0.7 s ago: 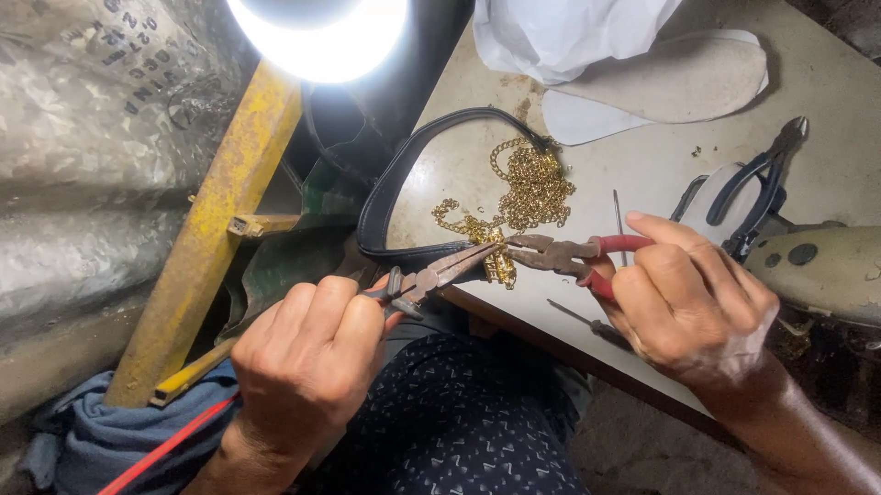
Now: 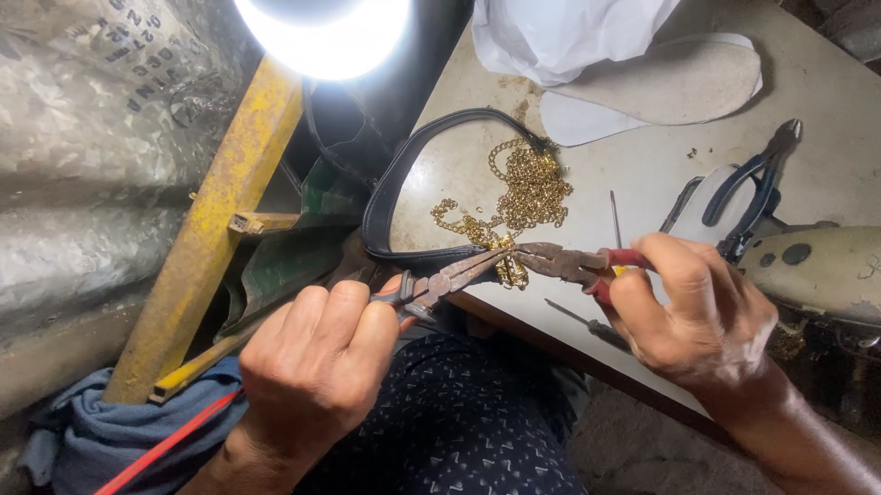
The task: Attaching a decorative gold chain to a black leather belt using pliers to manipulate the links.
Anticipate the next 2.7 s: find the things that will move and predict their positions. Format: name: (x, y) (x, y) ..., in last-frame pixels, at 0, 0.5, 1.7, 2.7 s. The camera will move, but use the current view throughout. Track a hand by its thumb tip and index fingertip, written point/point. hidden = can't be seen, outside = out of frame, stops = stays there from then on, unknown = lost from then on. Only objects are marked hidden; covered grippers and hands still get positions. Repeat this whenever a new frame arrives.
black leather belt with gold end fittings: (388, 184) (392, 183) (401, 193) (413, 195)
left hand: (409, 301)/(360, 353) (420, 314)/(361, 354) (425, 326)/(371, 364) (413, 298)/(386, 346)
right hand: (599, 269)/(636, 286) (607, 254)/(635, 280) (624, 257)/(646, 292) (591, 270)/(614, 283)

